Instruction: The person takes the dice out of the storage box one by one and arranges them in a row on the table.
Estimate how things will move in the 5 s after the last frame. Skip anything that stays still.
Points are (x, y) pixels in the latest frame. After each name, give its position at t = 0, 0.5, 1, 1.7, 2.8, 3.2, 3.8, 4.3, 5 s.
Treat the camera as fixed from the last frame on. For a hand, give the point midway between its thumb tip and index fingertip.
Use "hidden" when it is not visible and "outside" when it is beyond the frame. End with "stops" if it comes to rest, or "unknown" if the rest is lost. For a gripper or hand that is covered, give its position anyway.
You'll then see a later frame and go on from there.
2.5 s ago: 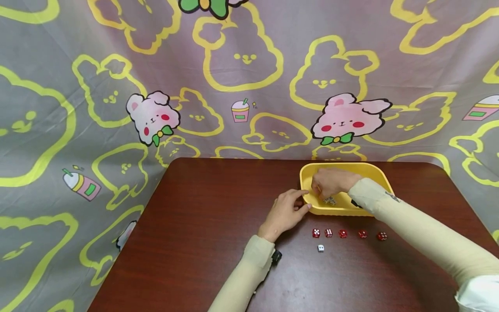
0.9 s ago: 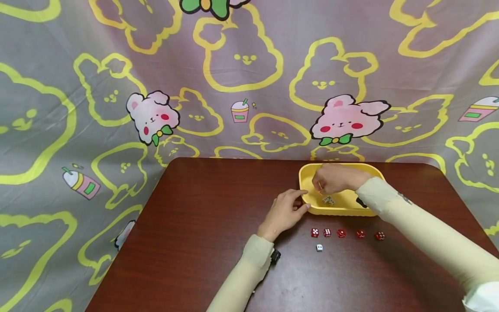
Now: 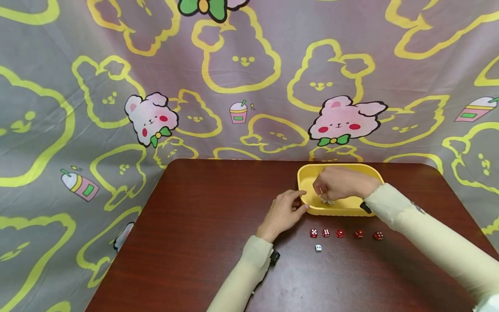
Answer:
right hand: (323, 197) (328, 202) (333, 208) (334, 220) (339, 238) (338, 244) stops

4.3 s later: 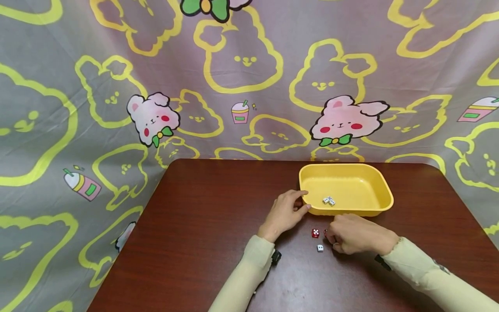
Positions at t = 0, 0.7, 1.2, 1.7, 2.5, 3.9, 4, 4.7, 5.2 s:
right hand: (340, 247) (341, 245) (334, 236) (331, 220) (328, 202) (324, 195) (323, 196) stops

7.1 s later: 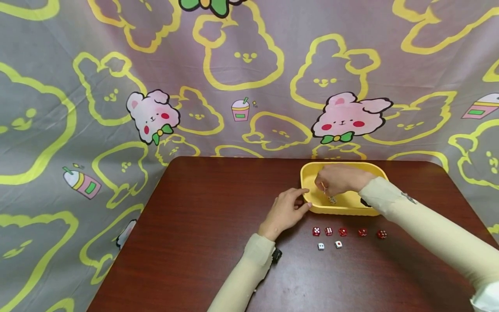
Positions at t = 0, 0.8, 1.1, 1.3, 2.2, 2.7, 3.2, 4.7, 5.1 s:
white die: hidden hidden hidden (333, 201) (341, 218) (344, 231) (349, 236) (354, 244) (354, 244)
right hand: (327, 193) (331, 196) (331, 199) (334, 203) (345, 222) (348, 233) (352, 238) (357, 243) (354, 236)

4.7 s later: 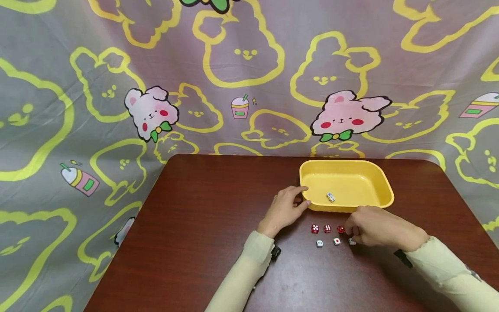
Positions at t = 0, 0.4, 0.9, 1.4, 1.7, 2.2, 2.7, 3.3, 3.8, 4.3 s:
right hand: (355, 240) (353, 233) (347, 223) (344, 211) (341, 206) (338, 197) (334, 192) (331, 188) stops

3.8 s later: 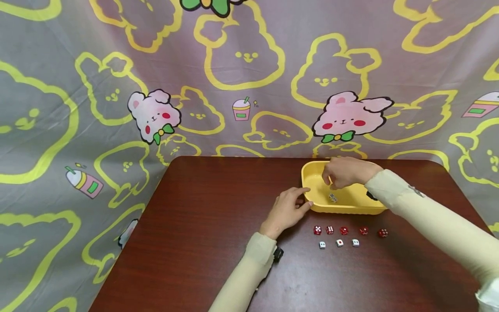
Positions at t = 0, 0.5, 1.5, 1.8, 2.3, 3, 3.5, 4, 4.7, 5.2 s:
right hand: (331, 189) (330, 191) (329, 195) (330, 197) (330, 197) (331, 193) (333, 193) (338, 195) (348, 204) (357, 215)

